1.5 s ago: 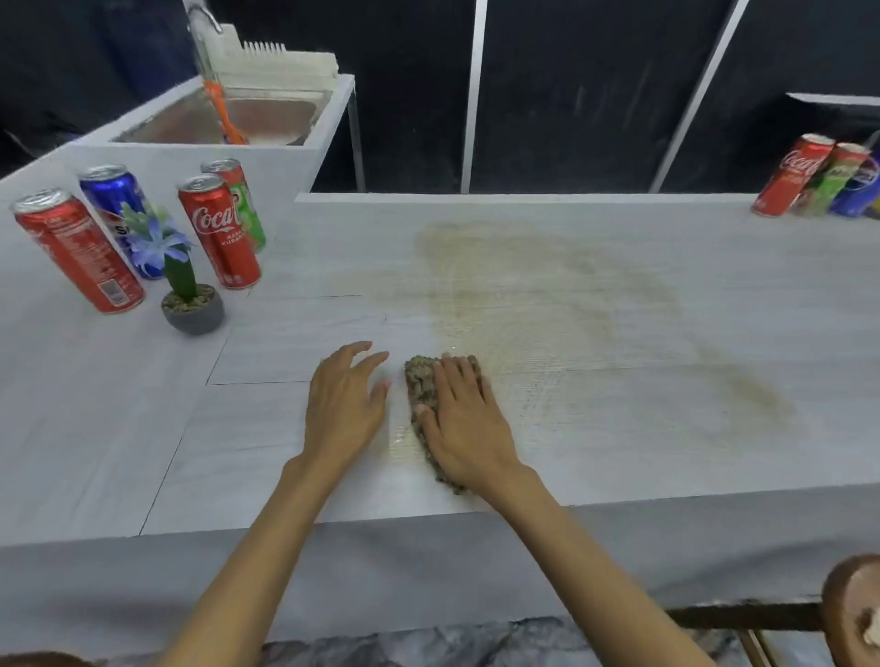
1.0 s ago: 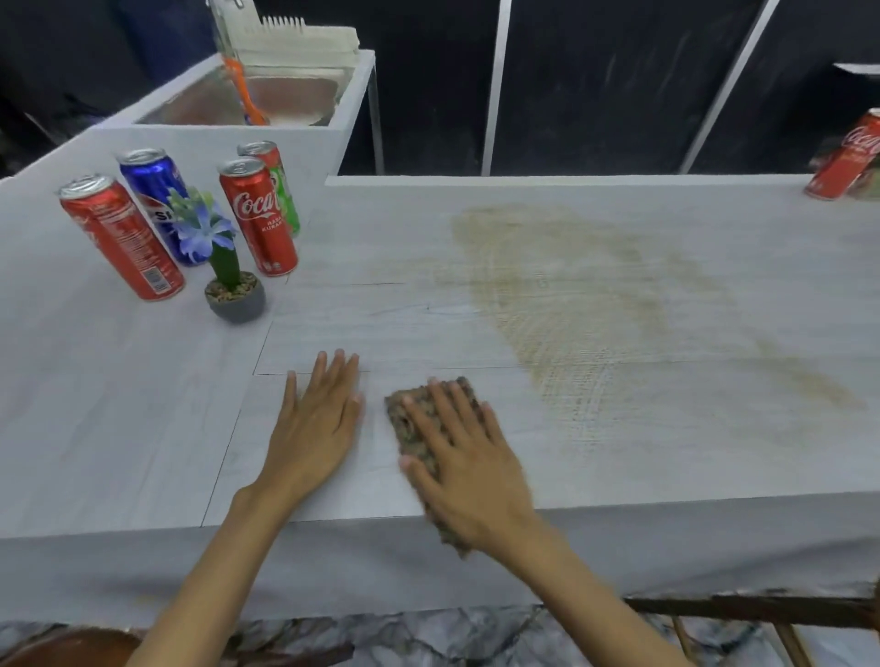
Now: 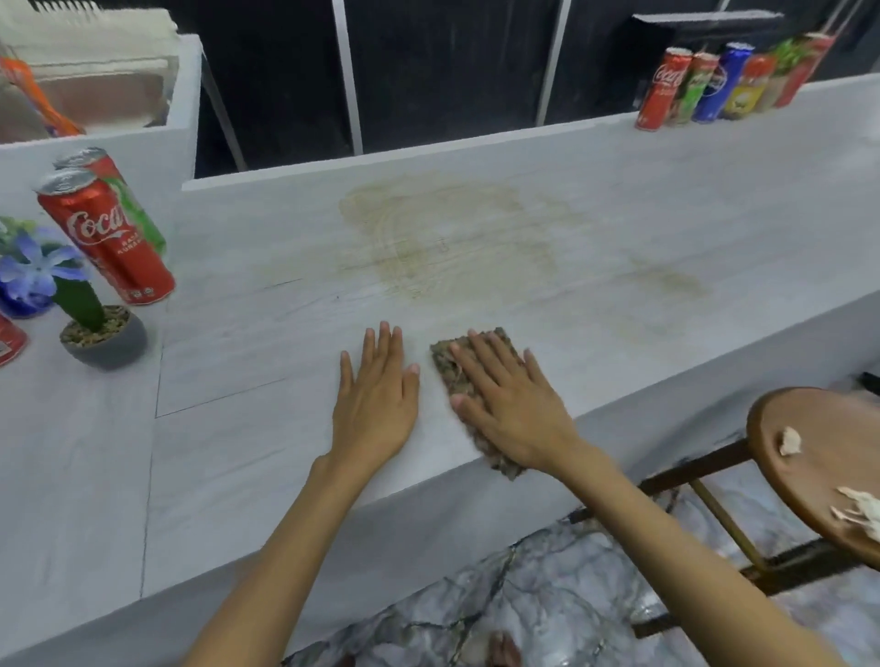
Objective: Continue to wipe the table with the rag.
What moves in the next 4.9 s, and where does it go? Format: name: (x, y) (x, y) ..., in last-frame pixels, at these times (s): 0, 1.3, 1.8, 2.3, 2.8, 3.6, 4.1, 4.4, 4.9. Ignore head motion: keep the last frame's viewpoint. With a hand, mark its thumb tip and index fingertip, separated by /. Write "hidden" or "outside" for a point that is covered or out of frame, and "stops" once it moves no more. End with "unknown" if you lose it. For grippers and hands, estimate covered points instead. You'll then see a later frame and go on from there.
brown striped knitted rag: (484, 396) (710, 261) (669, 269) (564, 250) (513, 210) (474, 185) (419, 206) (354, 201) (380, 222)
left hand: (409, 359)/(391, 317) (583, 270)/(557, 241) (551, 243)/(526, 215) (513, 214)/(491, 192) (479, 197)/(455, 179) (405, 187)/(382, 170) (360, 199)/(334, 180) (335, 230)/(306, 209) (294, 261)/(270, 235)
right hand: (456, 390)/(459, 334) (691, 248)/(693, 220) (650, 258)/(640, 224) (546, 246)/(538, 213) (498, 198)/(492, 175) (458, 176)/(449, 157) (402, 207)/(379, 183) (338, 191)/(324, 175) (358, 214)/(352, 194)

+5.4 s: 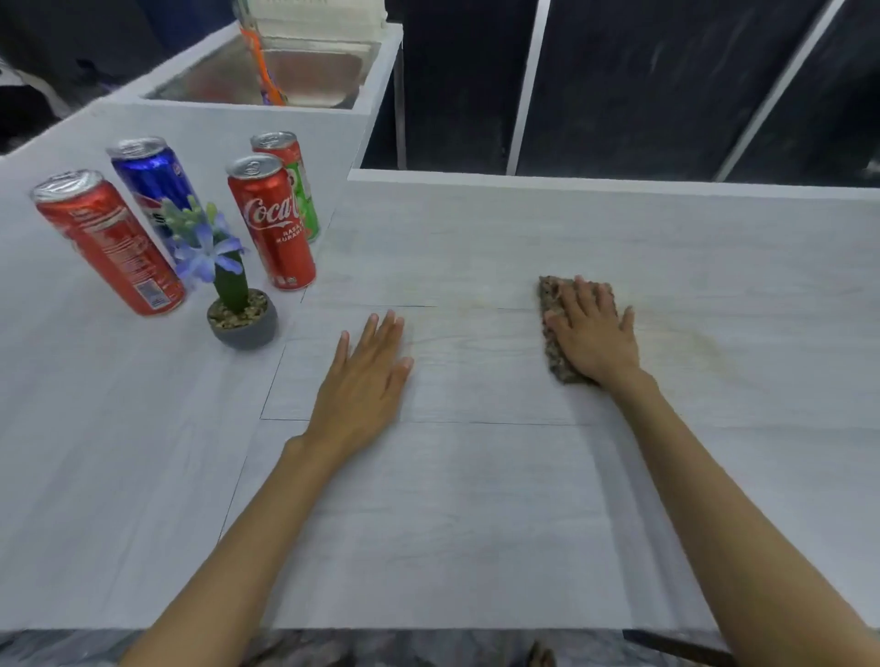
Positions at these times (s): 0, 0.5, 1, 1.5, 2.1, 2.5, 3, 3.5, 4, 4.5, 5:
brown striped knitted rag: (575, 327) (622, 350) (771, 392) (770, 373) (695, 324) (570, 373) (484, 339) (467, 288) (479, 329) (610, 410) (849, 486)
left hand: (405, 356)/(396, 309) (443, 354)/(432, 307) (573, 364)/(561, 317) (576, 340)/(562, 296) (526, 320)/(511, 280) (497, 310)/(477, 273) (449, 331)/(427, 292) (370, 344)/(356, 302) (326, 375)/(325, 327) (452, 401)/(447, 344) (630, 429)/(627, 370)
right hand: (554, 311)/(566, 279) (597, 333)/(615, 298) (745, 368)/(768, 335) (746, 352)/(759, 316) (676, 310)/(684, 276) (542, 380)/(525, 329) (464, 334)/(453, 292) (440, 280)/(443, 248) (452, 315)/(464, 278) (580, 388)/(606, 344) (820, 451)/(855, 415)

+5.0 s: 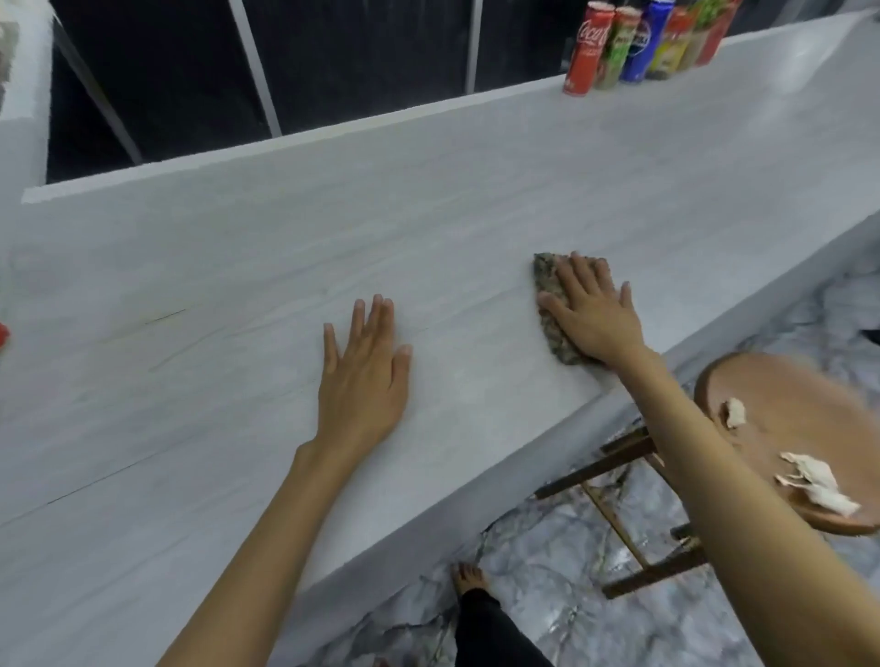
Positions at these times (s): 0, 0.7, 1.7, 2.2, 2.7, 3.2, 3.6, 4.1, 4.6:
brown striped knitted rag: (572, 307) (503, 208) (328, 158) (235, 248) (172, 339) (130, 390) (281, 322) (270, 258) (117, 232)
left hand: (401, 340)/(382, 291) (394, 226)/(373, 196) (230, 192)/(200, 171) (121, 247)/(83, 227) (95, 325)/(58, 298) (38, 424)/(9, 378) (38, 445)/(15, 393) (86, 311)/(61, 283) (58, 268)/(30, 248)
right hand: (546, 290)/(560, 254) (480, 195)/(490, 170) (304, 146)/(301, 129) (210, 249)/(169, 224) (135, 353)/(77, 324) (76, 392)/(47, 346) (227, 321)/(240, 276) (228, 248)/(236, 214) (67, 225)/(74, 196)

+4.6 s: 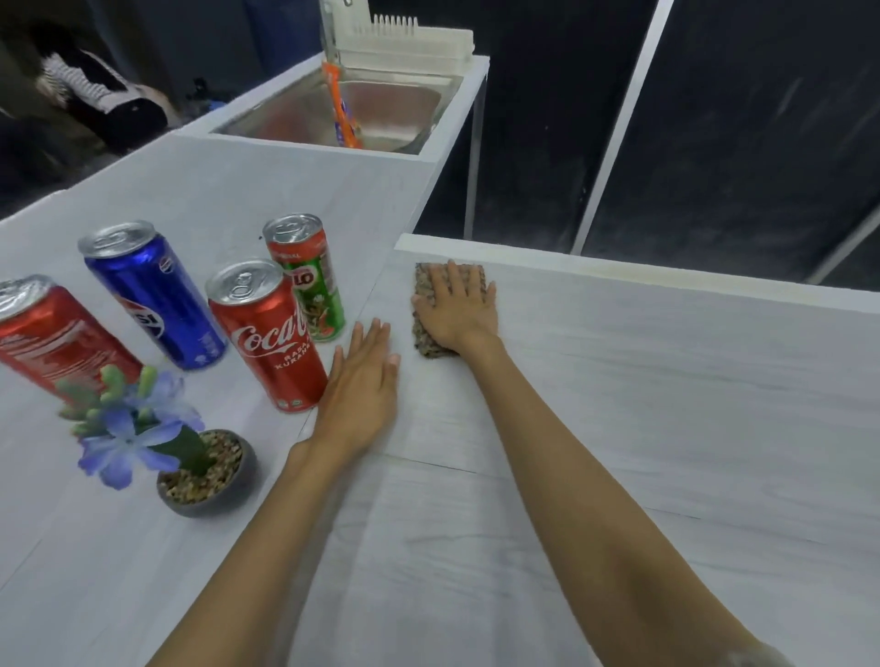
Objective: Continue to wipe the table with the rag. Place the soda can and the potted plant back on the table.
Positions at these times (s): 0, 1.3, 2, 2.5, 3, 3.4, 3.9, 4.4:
brown striped knitted rag: (447, 308) (438, 476) (369, 643) (210, 612) (207, 622) stops
red Coca-Cola can: (66, 351) (66, 351) (66, 351) (66, 351) (66, 351) (81, 362) (73, 271) (675, 300)
red Coca-Cola can: (270, 338) (270, 338) (270, 338) (270, 338) (270, 338) (271, 343) (412, 337) (863, 319)
left hand: (393, 350)/(384, 314) (320, 594)/(324, 504) outside outside/(49, 595) outside (95, 345)/(12, 274) (124, 273)/(3, 116) (728, 281)/(703, 171)
right hand: (418, 295)/(436, 264) (386, 504)/(400, 431) outside/(290, 638) outside/(96, 608) (198, 292)/(270, 252) (224, 337)/(292, 281) (378, 313)/(460, 264) (817, 284)/outside

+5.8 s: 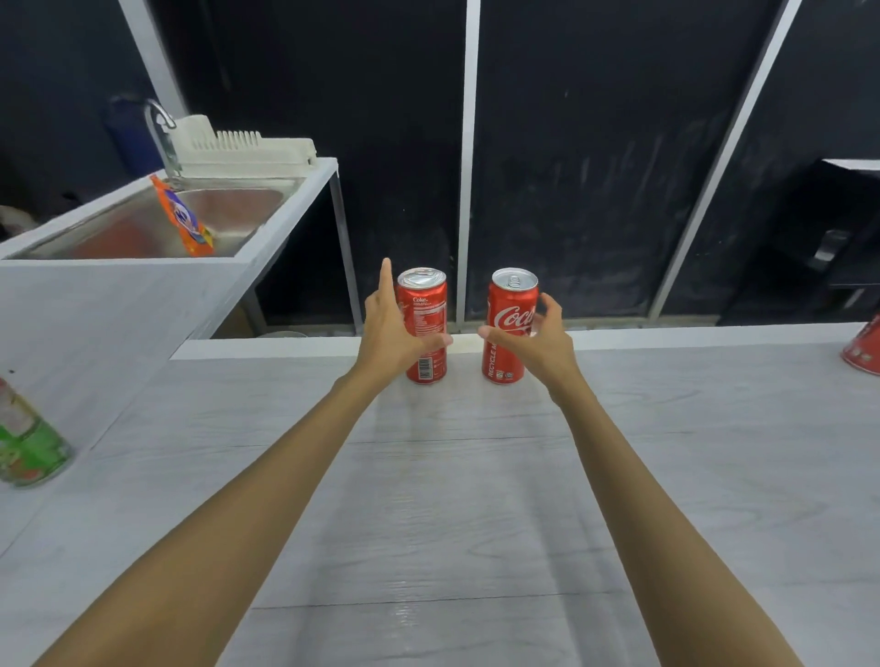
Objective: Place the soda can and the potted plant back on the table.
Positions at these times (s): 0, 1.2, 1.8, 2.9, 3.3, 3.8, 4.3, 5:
blue Pepsi can: outside outside outside (249, 331) stops
green Milo can: (22, 437) (22, 437) (110, 384) (334, 332) stops
left hand: (450, 328)/(388, 262) outside outside (278, 333)/(247, 300) (281, 334)/(249, 296) (275, 341)/(248, 297) (243, 386)/(223, 359) outside
right hand: (484, 321)/(536, 298) outside/(14, 344) (71, 368)/(147, 330) (309, 318)/(356, 294) (297, 323)/(347, 296) (304, 332)/(348, 295) (297, 392)/(359, 354) outside

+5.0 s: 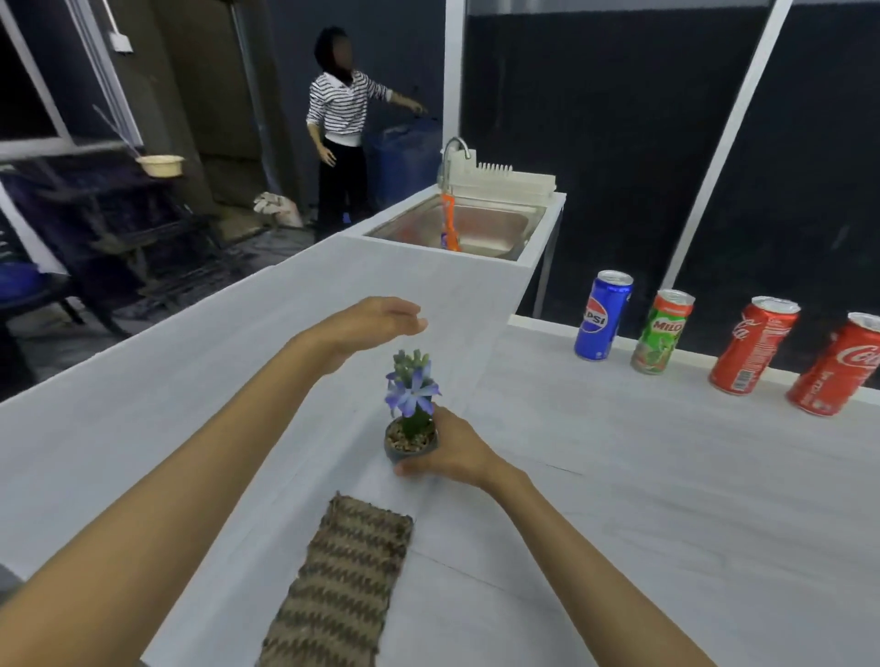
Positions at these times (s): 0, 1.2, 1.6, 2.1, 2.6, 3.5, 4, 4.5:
brown striped knitted rag: (344, 589) (344, 589) (344, 589) (344, 589) (329, 600) (449, 531) (359, 444) (365, 417)
small potted plant with blue flower: (411, 419) (539, 311) stops
left hand: (429, 323)/(427, 312) (494, 368)/(493, 344) (487, 368)/(486, 345) (431, 417)/(431, 386) (307, 539)/(314, 493) (372, 484)/(377, 440) (317, 425)/(321, 391) (306, 424)/(310, 388)
right hand: (391, 464)/(401, 417) (516, 333)/(544, 316) (513, 334)/(561, 312) (479, 397)/(507, 374) (314, 572)/(324, 516) (415, 521)/(424, 467) (329, 440)/(341, 400) (343, 408)/(355, 374)

